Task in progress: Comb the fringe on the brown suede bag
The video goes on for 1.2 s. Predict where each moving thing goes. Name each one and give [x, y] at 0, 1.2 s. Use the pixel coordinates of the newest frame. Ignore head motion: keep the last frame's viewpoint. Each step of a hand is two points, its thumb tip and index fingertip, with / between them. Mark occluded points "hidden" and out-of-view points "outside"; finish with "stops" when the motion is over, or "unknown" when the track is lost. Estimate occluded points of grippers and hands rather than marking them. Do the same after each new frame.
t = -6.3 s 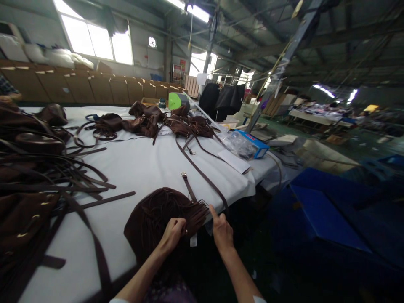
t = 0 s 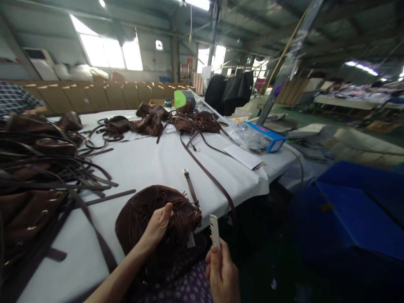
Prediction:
brown suede fringed bag: [155, 221] [157, 228]
white plastic comb: [215, 234] [208, 200]
left hand: [171, 200]/[169, 218] [150, 243]/[149, 232]
right hand: [213, 247]/[209, 236] [203, 210]/[205, 211]

